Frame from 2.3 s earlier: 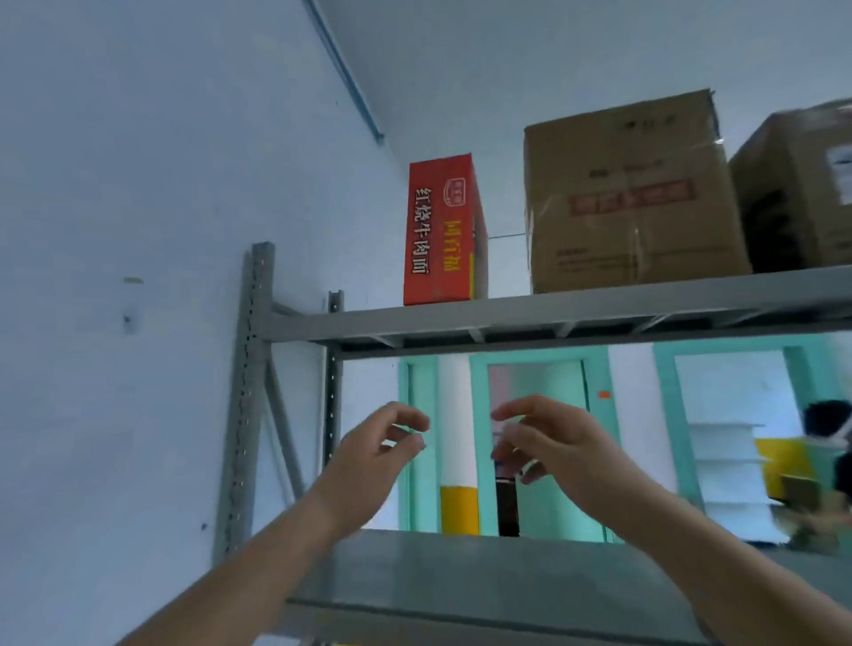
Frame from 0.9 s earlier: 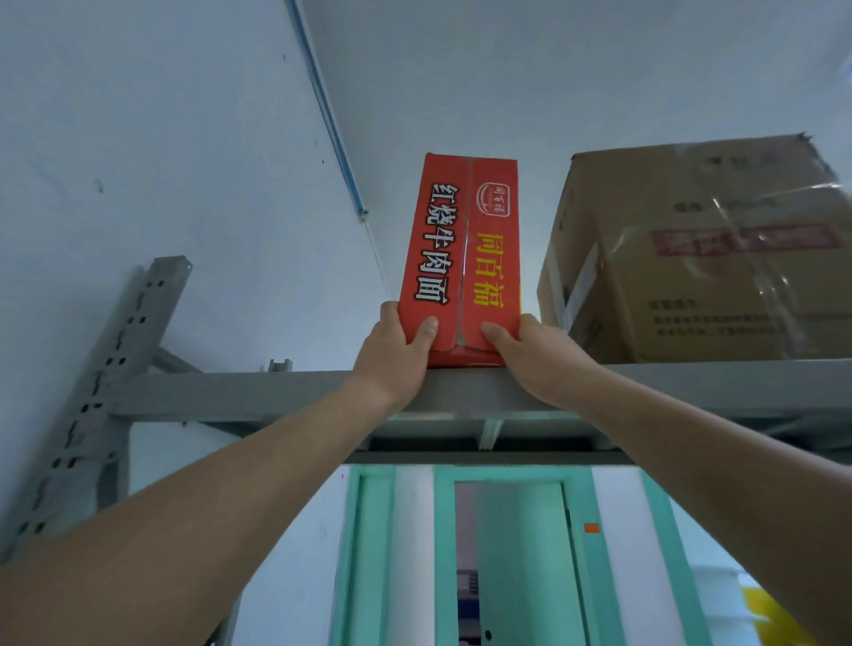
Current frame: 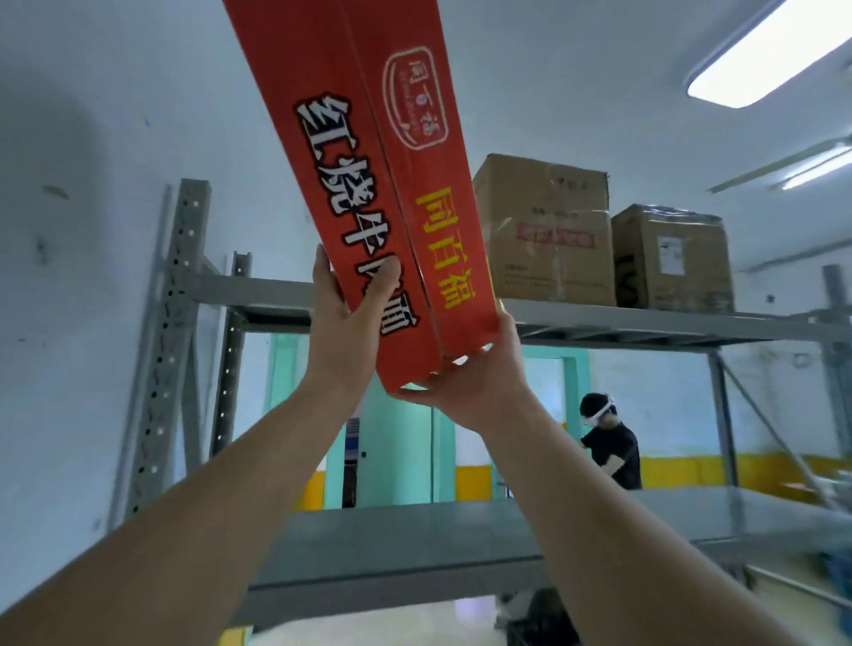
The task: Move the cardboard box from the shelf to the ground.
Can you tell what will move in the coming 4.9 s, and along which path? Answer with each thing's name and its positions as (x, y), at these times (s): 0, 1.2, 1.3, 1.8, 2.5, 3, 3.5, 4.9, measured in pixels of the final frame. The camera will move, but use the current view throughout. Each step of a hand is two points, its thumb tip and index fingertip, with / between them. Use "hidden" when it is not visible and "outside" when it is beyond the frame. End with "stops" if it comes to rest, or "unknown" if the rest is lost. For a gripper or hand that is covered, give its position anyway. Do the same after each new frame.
red instant noodle box: (379, 187) outside outside hidden hidden hidden hidden hidden
left hand: (396, 263)/(360, 239) outside outside unknown

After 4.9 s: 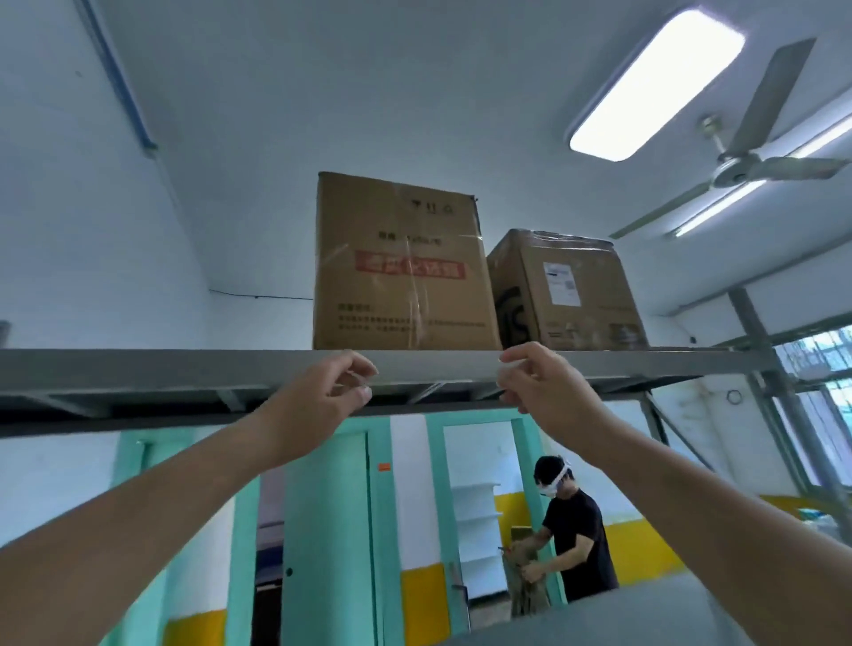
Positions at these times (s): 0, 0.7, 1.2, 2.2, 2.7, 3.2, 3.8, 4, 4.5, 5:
large cardboard box with red printed stripe: (403, 266) (423, 281) (419, 272) outside hidden hidden hidden hidden hidden hidden
left hand: (370, 389)/(377, 381) (347, 319)/(306, 321) (341, 318)/(313, 322) outside unknown
right hand: (504, 369)/(498, 362) (492, 317)/(496, 336) (495, 321)/(492, 333) (752, 225)/(694, 223) unknown

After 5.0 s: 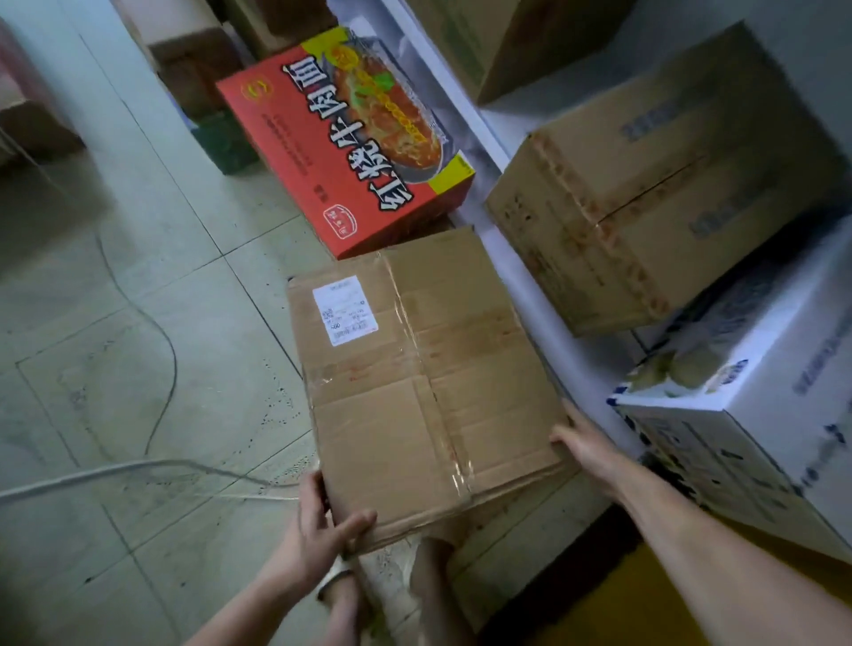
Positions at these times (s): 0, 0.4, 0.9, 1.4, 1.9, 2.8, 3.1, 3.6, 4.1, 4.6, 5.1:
large cardboard box with red printed stripe: (426, 384) (435, 339) (445, 348) stops
left hand: (376, 521)/(338, 482) (424, 483)/(405, 459) (426, 449)/(419, 466) unknown
right hand: (551, 429)/(557, 397) (539, 369)/(558, 332) (526, 416)/(537, 372) (181, 434)/(142, 335) unknown

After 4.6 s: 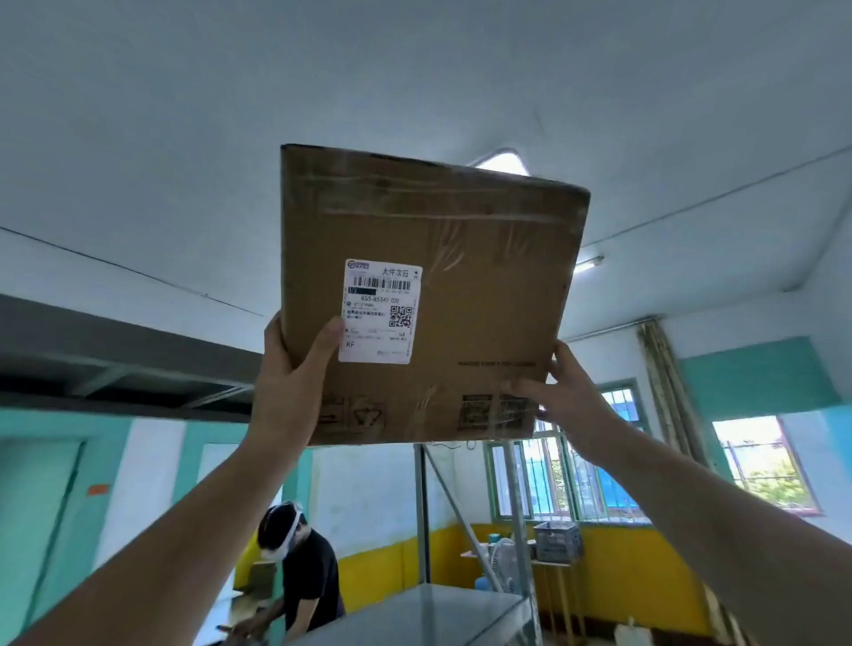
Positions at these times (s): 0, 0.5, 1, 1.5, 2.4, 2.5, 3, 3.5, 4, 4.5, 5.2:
taped cardboard box with black logo and white label: (426, 296) outside hidden hidden hidden hidden hidden hidden hidden hidden hidden
stack of small flat cardboard boxes: hidden hidden hidden hidden hidden hidden hidden hidden hidden (490, 407) (464, 398)
left hand: (340, 322)/(310, 310) (486, 573)/(554, 619) unknown
right hand: (503, 385)/(523, 345) outside unknown

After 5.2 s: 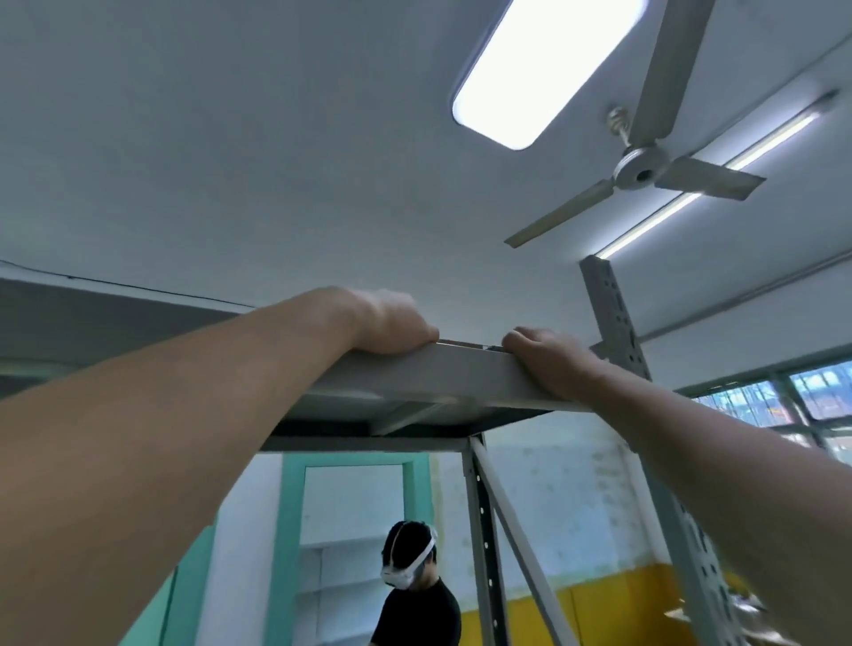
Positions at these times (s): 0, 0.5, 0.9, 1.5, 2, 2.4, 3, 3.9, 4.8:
stack of small flat cardboard boxes: (466, 345) (485, 326) (508, 328) (388, 512) hidden hidden hidden hidden hidden
left hand: (433, 324)/(410, 337) (458, 333)/(430, 303) (448, 358)/(453, 310) (469, 620)/(404, 452) unknown
right hand: (501, 335)/(509, 364) (535, 320)/(537, 327) (574, 324)/(582, 304) (549, 567)/(558, 425) unknown

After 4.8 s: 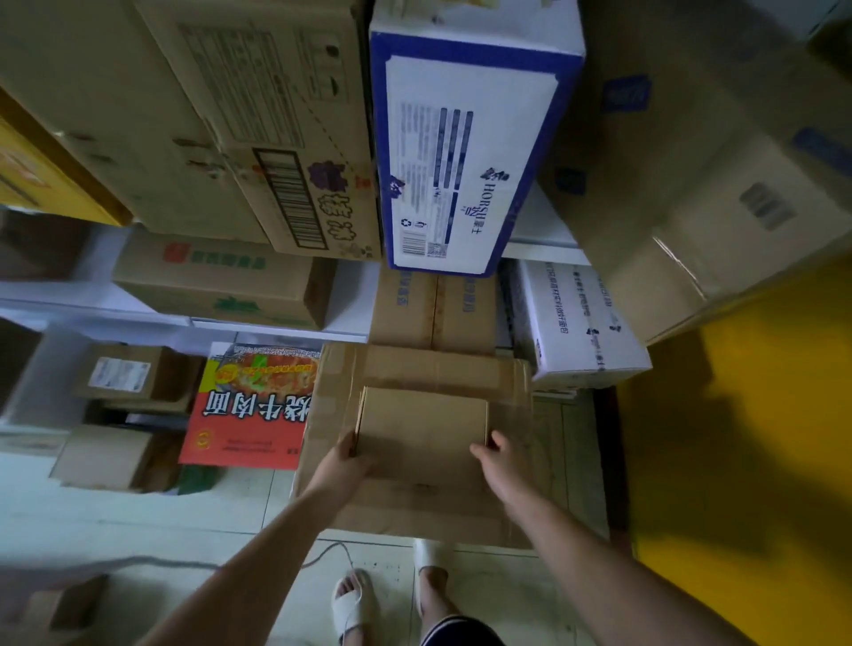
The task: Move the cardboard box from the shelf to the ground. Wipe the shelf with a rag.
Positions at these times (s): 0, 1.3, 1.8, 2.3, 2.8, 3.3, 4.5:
left hand: (375, 460)/(370, 434) outside unknown
right hand: (473, 444)/(493, 430) outside outside unknown

